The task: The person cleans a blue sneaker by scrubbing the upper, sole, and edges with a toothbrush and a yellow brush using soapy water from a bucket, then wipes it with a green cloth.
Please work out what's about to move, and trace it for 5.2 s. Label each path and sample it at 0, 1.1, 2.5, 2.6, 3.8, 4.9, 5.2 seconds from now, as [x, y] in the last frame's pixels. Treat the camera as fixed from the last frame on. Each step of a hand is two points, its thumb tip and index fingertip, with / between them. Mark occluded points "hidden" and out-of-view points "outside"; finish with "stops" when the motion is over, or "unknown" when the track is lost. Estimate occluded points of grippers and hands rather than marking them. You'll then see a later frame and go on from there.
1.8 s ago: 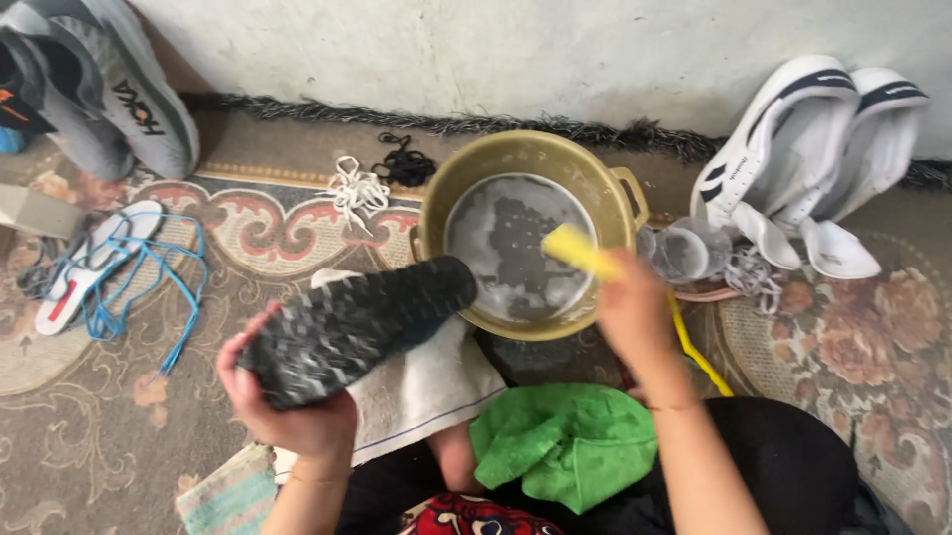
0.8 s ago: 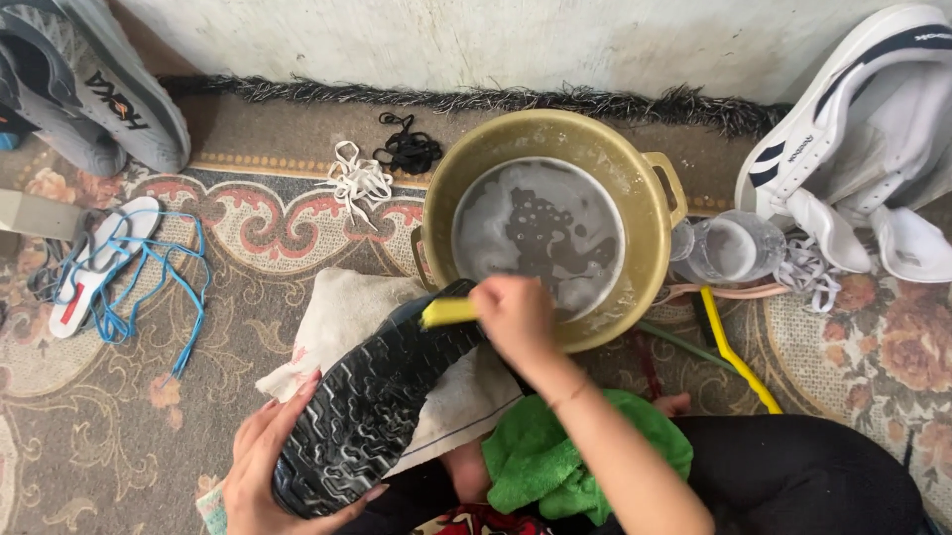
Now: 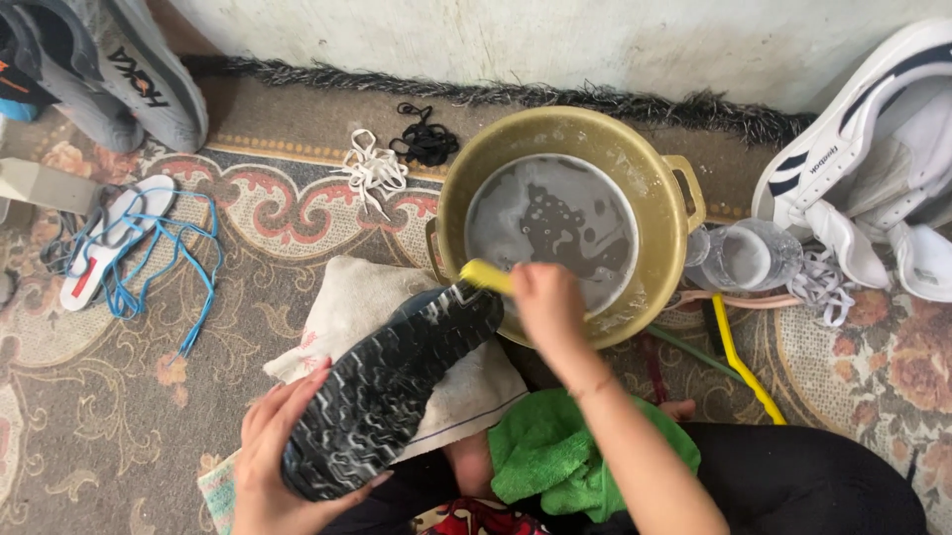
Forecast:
yellow scrub brush: [503, 282] [502, 296] [455, 381] [488, 340] [488, 313] [539, 301] [543, 303]
left hand: [386, 474]/[324, 378] [394, 475]/[331, 377] [380, 468]/[321, 368] [381, 465]/[322, 367] [384, 472]/[312, 379] [374, 468]/[305, 375] [371, 465]/[304, 371]
right hand: [517, 266]/[519, 302] [511, 280]/[523, 319] [461, 362]/[467, 387] [491, 323]/[498, 352] [494, 298]/[507, 332] [546, 284]/[549, 323] [551, 289]/[551, 328]

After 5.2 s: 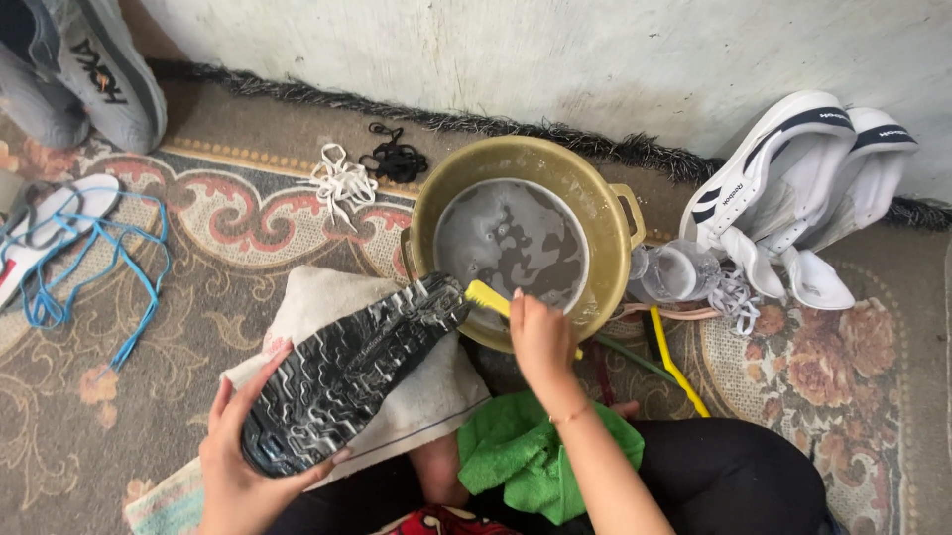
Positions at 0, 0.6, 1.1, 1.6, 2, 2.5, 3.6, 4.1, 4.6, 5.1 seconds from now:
blue sneaker with black sole: [350, 374] [346, 372] [347, 369] [353, 359] [342, 373] [309, 365] [347, 349] [343, 341] [339, 314] [327, 314]
yellow scrub brush: [507, 308] [495, 304] [550, 291] [670, 353] [634, 348] stops
green cloth: [538, 453] [538, 453] [538, 453] [538, 453] [517, 451] [488, 485] [596, 420] [444, 455] stops
left hand: [346, 460]/[281, 363] [344, 455]/[277, 361] [346, 448]/[278, 356] [351, 429]/[286, 329] [331, 450]/[260, 339] [276, 368]/[230, 318] [295, 308]/[266, 278] [296, 309]/[281, 270] [290, 295]/[279, 255] [283, 293]/[272, 250]
right hand: [516, 294]/[515, 331] [502, 290]/[501, 324] [559, 279]/[568, 306] [675, 353]/[680, 373] [521, 456]/[549, 433] [496, 477]/[482, 458] [519, 512]/[572, 513] [758, 527]/[762, 495] unknown

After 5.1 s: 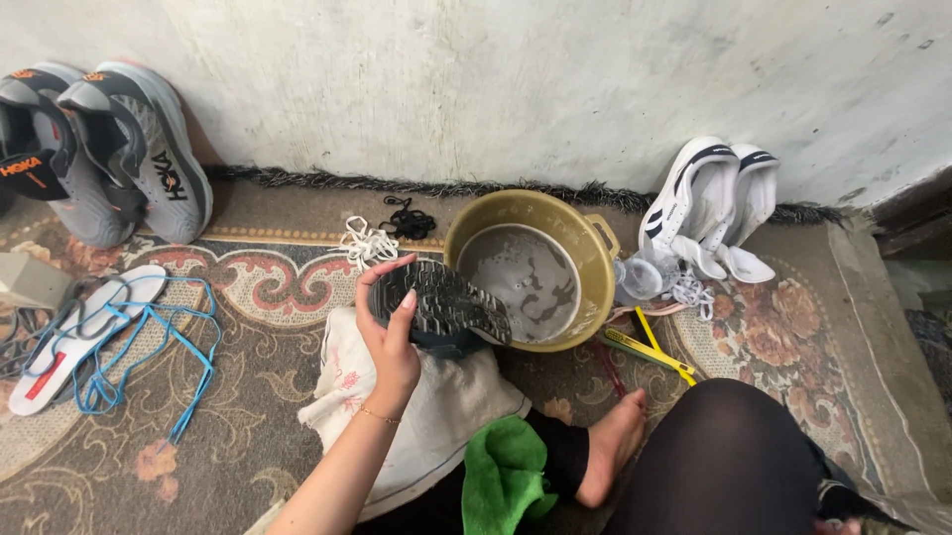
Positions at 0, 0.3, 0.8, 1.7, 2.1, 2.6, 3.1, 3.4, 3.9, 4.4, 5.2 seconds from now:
blue sneaker with black sole: [439, 308] [448, 308] [447, 309] [482, 301] [467, 302] [471, 295] [487, 286] [491, 286] [499, 285] stops
maroon toothbrush: [610, 370] [610, 370] [632, 342] [673, 291] [663, 288] [561, 270] [492, 291] [497, 298] [518, 262] [520, 243] [509, 283]
left hand: [410, 293]/[392, 268] [410, 301]/[394, 273] [401, 301]/[392, 268] [447, 295]/[436, 261] [421, 293]/[420, 267] [402, 275]/[441, 250] [426, 276]/[475, 249] [433, 281]/[478, 246] [461, 282]/[488, 245] [460, 283]/[484, 245] [442, 281]/[481, 246]

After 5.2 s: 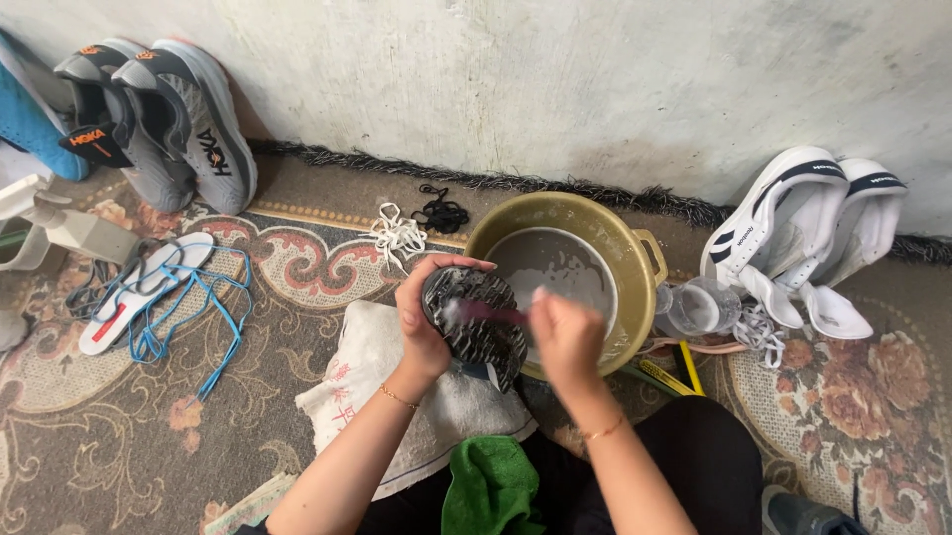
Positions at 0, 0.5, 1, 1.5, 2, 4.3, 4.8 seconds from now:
blue sneaker with black sole: [476, 322] [467, 326] [481, 318] [482, 315] [480, 319] [676, 270] [677, 261]
maroon toothbrush: [501, 314] [492, 332] [523, 294] [492, 328] [552, 299] hidden hidden
left hand: [396, 321]/[473, 270] [389, 312]/[467, 277] [399, 303]/[476, 269] [405, 291]/[475, 264] [405, 290]/[477, 264] [744, 114]/[776, 163] [737, 127]/[764, 178]
right hand: [536, 292]/[541, 335] [529, 300]/[541, 344] [553, 285]/[548, 329] [529, 302]/[537, 345] [564, 288]/[556, 336] unknown

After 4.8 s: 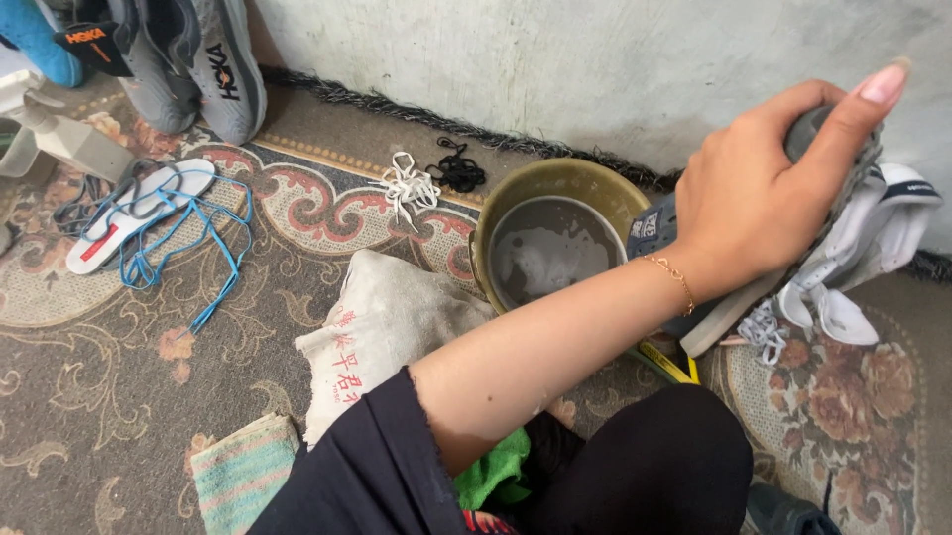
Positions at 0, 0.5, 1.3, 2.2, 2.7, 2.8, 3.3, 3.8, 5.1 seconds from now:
blue sneaker with black sole: [751, 238] [719, 231] [530, 301] [529, 277] [524, 280] [513, 282] [518, 286] stops
maroon toothbrush: hidden outside [530, 310] [525, 319] [516, 317] [523, 310] [529, 303] [551, 291] [563, 290]
left hand: [883, 83]/[860, 158] [751, 93]/[787, 125] [474, 244]/[534, 245] [479, 223]/[529, 225] [467, 227]/[521, 226] [448, 223]/[510, 219] [452, 232]/[503, 227] [457, 245]/[510, 241] [459, 234]/[512, 235]

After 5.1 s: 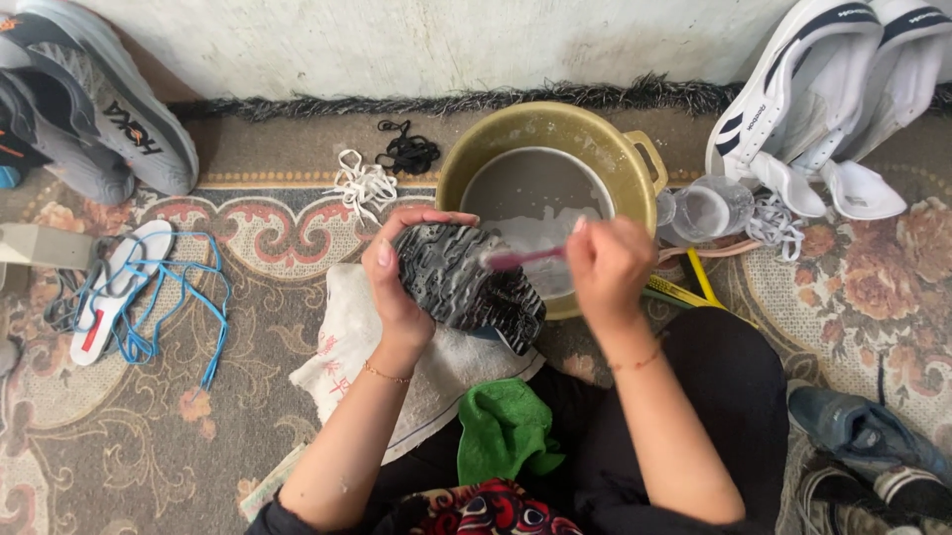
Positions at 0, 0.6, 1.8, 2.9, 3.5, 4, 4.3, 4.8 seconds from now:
maroon toothbrush: [531, 256] [536, 254] [520, 278] [535, 253] [514, 289] [518, 296] [530, 278] [520, 291]
left hand: [372, 249]/[444, 225] [370, 252]/[438, 221] [393, 245]/[456, 211] [387, 253]/[444, 221] stops
right hand: [587, 229]/[583, 265] [576, 224]/[583, 260] [535, 242]/[551, 279] [556, 229]/[570, 262] [550, 251]/[552, 280] [556, 255]/[564, 281] [573, 241]/[582, 268] [554, 253]/[554, 280]

